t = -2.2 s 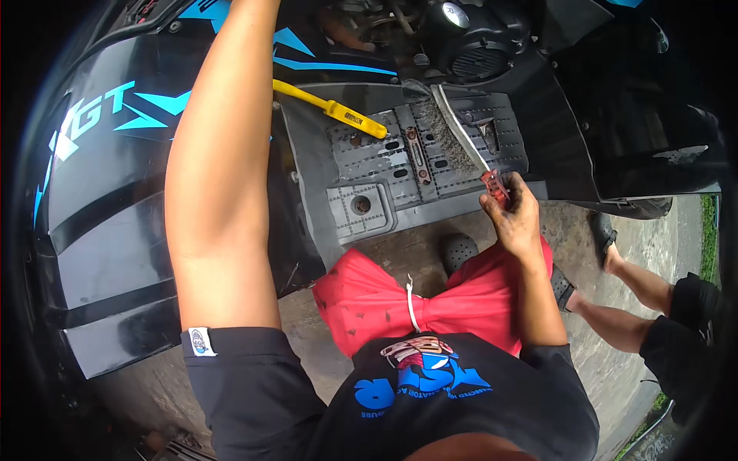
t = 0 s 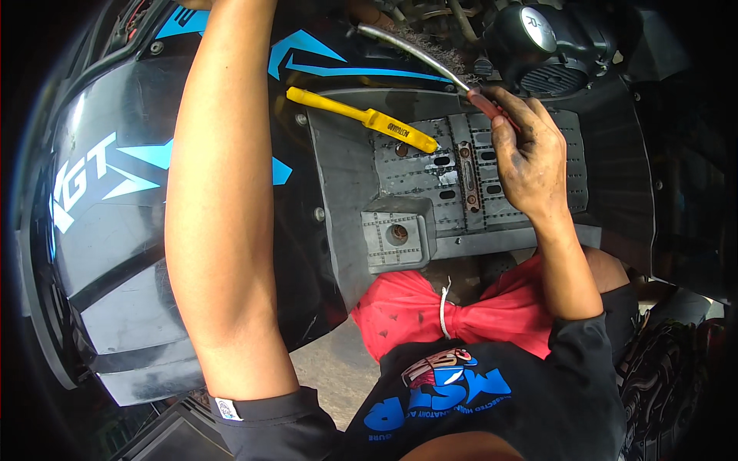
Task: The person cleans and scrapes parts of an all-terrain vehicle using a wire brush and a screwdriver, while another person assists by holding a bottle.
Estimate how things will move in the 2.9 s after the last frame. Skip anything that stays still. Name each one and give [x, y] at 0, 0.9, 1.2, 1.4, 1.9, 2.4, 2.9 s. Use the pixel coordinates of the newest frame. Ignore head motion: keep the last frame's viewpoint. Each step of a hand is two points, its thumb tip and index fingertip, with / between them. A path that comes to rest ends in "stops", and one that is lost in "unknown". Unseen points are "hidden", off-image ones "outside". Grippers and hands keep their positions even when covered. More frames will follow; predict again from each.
red-handled wire brush: [447, 74] [407, 4] [439, 98] [471, 224] [507, 179] [510, 200] [506, 196]
right hand: [493, 120]/[493, 91] [389, 5]/outside [378, 120]/[418, 100] [399, 248]/[450, 231] [519, 223]/[543, 172] [488, 207]/[513, 178] [483, 203]/[507, 176]

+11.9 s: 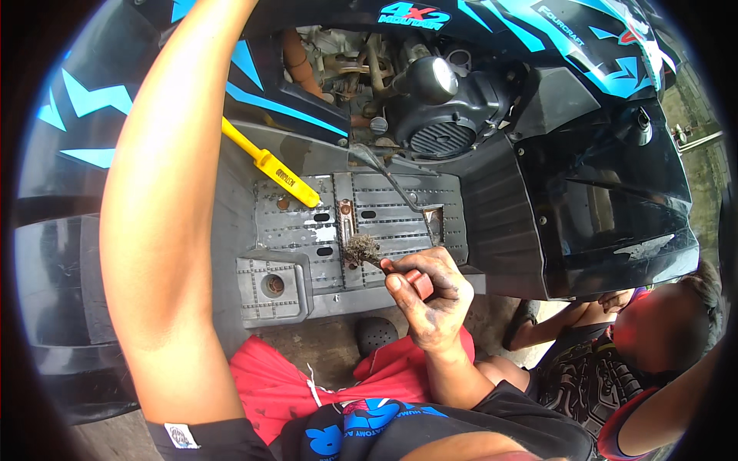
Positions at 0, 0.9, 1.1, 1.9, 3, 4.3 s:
red-handled wire brush: [386, 266] [384, 261] [381, 261] [355, 254] [343, 248] [372, 265]
right hand: [385, 281]/[397, 265] [374, 267]/[386, 256] [372, 264]/[384, 252] [340, 256]/[352, 239] [329, 251]/[341, 237] [358, 281]/[370, 259]

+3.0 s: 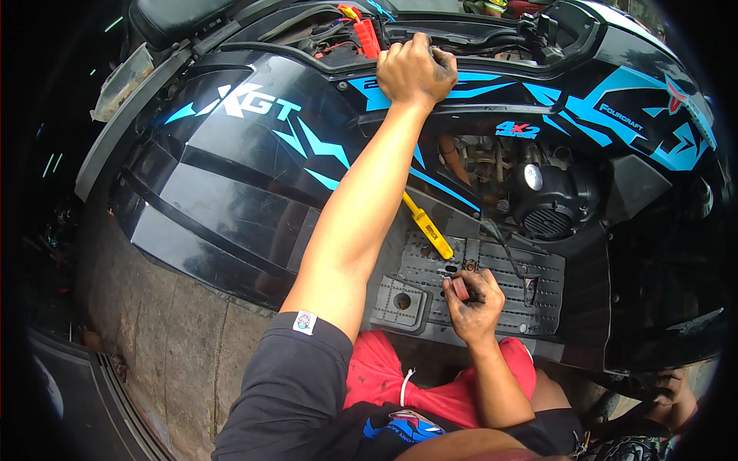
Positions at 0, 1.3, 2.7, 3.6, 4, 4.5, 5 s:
red-handled wire brush: [457, 285] [472, 302] [472, 351] [435, 339] [424, 312] [474, 283] [442, 314]
left hand: [434, 52]/[427, 43] [429, 53]/[416, 40] [447, 51]/[428, 42] [444, 54]/[428, 41] [424, 57]/[408, 38] [331, 12]/outside [181, 112]/[189, 87]
right hand: [447, 285]/[457, 277] [460, 309]/[473, 298] [460, 391]/[474, 381] [440, 395]/[462, 389] [437, 374]/[464, 361] [474, 349]/[487, 341] [449, 369]/[464, 352]

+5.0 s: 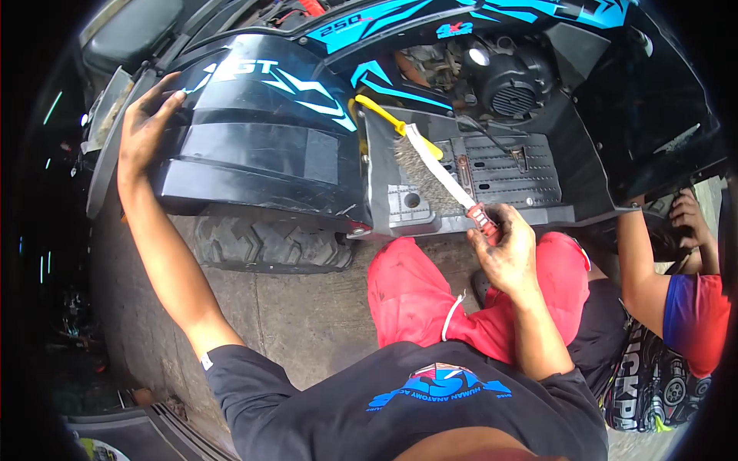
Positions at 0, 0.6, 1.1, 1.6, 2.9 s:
red-handled wire brush: [451, 186] [451, 192] [447, 195] stops
left hand: [181, 93]/[179, 77] [143, 102]/[149, 90] [138, 102]/[146, 95] [144, 101]/[149, 89] [148, 99]/[148, 84]
right hand: [475, 235]/[482, 215] [466, 243]/[481, 221] [464, 241]/[476, 221] [471, 252]/[483, 230] [470, 245]/[480, 223]

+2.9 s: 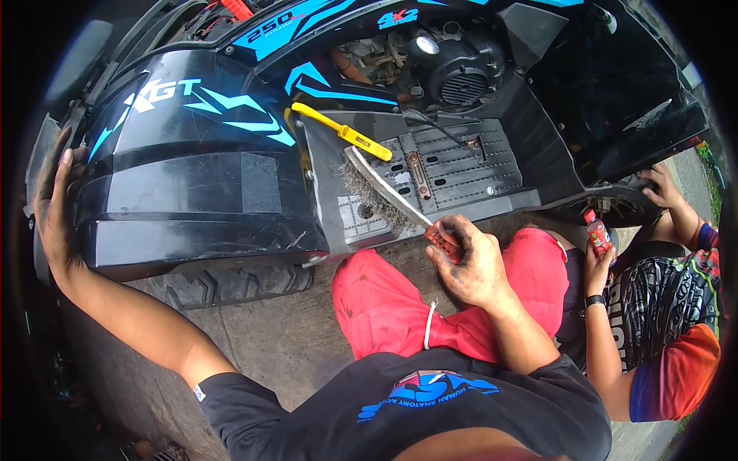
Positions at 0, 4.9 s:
red-handled wire brush: [404, 206] [414, 146]
left hand: [68, 153]/[68, 133] [62, 176]/[64, 169]
right hand: [435, 252]/[443, 227] [428, 180]/[430, 165]

